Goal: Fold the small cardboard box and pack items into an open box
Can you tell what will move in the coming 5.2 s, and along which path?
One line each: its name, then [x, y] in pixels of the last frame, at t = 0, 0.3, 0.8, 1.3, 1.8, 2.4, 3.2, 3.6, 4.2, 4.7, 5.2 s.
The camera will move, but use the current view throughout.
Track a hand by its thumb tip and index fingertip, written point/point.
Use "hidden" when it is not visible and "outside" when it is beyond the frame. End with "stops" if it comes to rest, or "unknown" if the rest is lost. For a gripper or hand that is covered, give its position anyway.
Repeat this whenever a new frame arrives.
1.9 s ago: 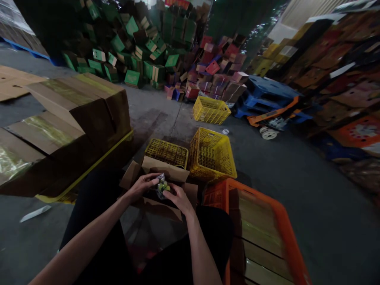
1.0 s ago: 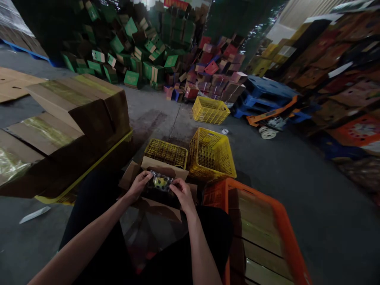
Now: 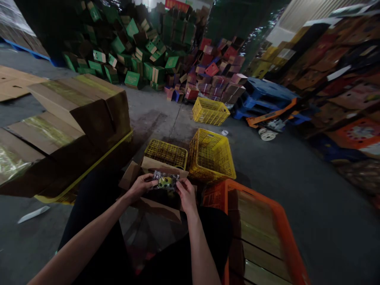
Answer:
left hand: [158, 182]/[158, 179] [158, 181]/[154, 181] [157, 181]/[153, 182] [158, 180]/[159, 178] [150, 170]/[159, 177] [158, 182]/[155, 181] [158, 186]/[158, 168] [159, 187]/[161, 173] [159, 188]/[161, 173] [155, 176]/[160, 175] [153, 173]/[162, 178]
right hand: [177, 182]/[179, 182] [177, 181]/[177, 179] [174, 183]/[173, 180] [171, 185]/[171, 180] [170, 187]/[171, 179] [165, 192]/[169, 176] [169, 186]/[169, 180] [171, 185]/[169, 180] [173, 182]/[169, 179] [175, 182]/[171, 179] [172, 184]/[169, 178]

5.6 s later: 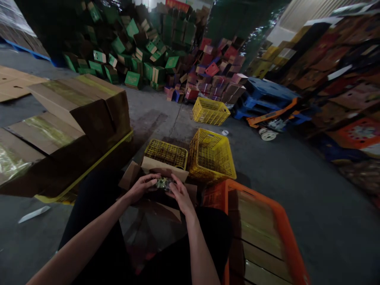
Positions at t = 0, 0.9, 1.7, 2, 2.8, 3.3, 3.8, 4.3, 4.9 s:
left hand: [157, 180]/[160, 176] [158, 183]/[159, 172] [159, 188]/[161, 175] [159, 184]/[161, 176] [158, 179]/[161, 176] [159, 183]/[162, 178] [155, 176]/[159, 178] [159, 184]/[162, 177] [160, 185]/[161, 178]
right hand: [171, 184]/[171, 173] [169, 187]/[171, 177] [169, 186]/[170, 179] [168, 187]/[168, 181] [171, 184]/[170, 181] [173, 183]/[173, 177] [171, 184]/[171, 179] [169, 185]/[165, 184] [172, 182]/[167, 181]

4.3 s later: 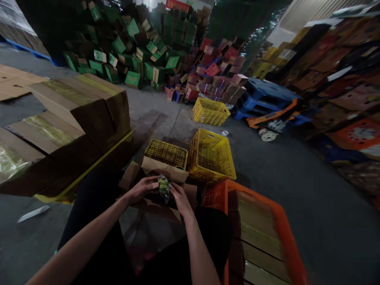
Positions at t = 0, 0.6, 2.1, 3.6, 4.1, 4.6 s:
left hand: [159, 184]/[162, 177] [160, 185]/[161, 178] [159, 184]/[160, 179] [159, 182]/[161, 180] [155, 175]/[157, 172] [153, 173]/[155, 170]
right hand: [169, 185]/[165, 184] [172, 182]/[167, 181] [171, 184]/[171, 178] [174, 181]/[174, 177] [168, 187]/[168, 177] [171, 183]/[171, 178]

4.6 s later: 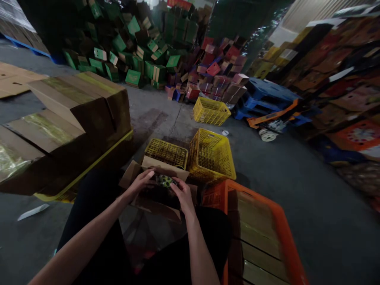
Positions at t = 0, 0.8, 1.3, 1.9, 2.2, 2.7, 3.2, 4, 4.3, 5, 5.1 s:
clear plastic packet with yellow-green label: hidden hidden [159, 176] [160, 185] [161, 184] [161, 183] [164, 182] [160, 180] [160, 181] [165, 181] [166, 181]
left hand: [154, 172]/[156, 169] [143, 190]/[146, 191] [153, 175]/[155, 173] [159, 179]/[159, 169] [156, 176]/[157, 175] [155, 175]/[153, 176] [154, 174]/[152, 175] [152, 172]/[151, 175] [153, 173]/[152, 173] [158, 180]/[160, 173] [158, 180]/[161, 174]
right hand: [171, 183]/[172, 178] [167, 189]/[168, 179] [168, 184]/[166, 178] [166, 186]/[163, 182] [169, 184]/[168, 177] [171, 183]/[170, 182] [175, 180]/[173, 181] [165, 190]/[167, 176] [168, 188]/[167, 177] [174, 181]/[173, 187] [174, 181]/[172, 186]

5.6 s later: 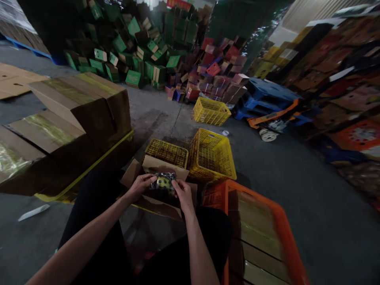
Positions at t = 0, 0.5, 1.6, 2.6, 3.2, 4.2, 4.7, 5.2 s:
clear plastic packet with yellow-green label: [164, 182] [163, 182] [162, 183] [165, 183] [165, 184] [163, 190] [159, 184] [165, 181]
left hand: [157, 177]/[158, 179] [156, 175]/[155, 182] [157, 177]/[159, 175] [160, 181]/[158, 182] [158, 180]/[160, 177] [162, 189]/[165, 187] [158, 179]/[158, 180] [160, 183]/[161, 170]
right hand: [173, 181]/[171, 183] [174, 182]/[173, 182] [169, 186]/[169, 179] [173, 181]/[172, 189] [174, 182]/[173, 186] [173, 190]/[168, 187] [167, 187]/[167, 176] [173, 181]/[172, 176]

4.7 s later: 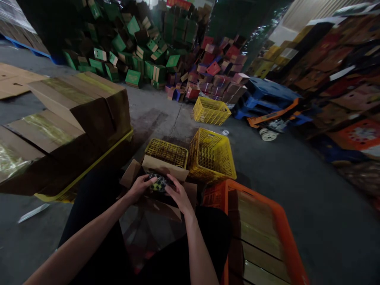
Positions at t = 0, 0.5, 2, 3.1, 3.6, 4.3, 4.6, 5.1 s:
left hand: [157, 178]/[158, 179] [159, 182]/[161, 170] [157, 176]/[157, 180] [159, 183]/[161, 177] [159, 186]/[161, 176] [158, 181]/[159, 173] [159, 187]/[161, 174] [161, 188]/[164, 183]
right hand: [167, 187]/[167, 175] [173, 181]/[171, 176] [171, 182]/[169, 180] [172, 183]/[173, 180] [170, 184]/[168, 180] [174, 185]/[171, 174] [170, 183]/[171, 176] [173, 181]/[170, 181]

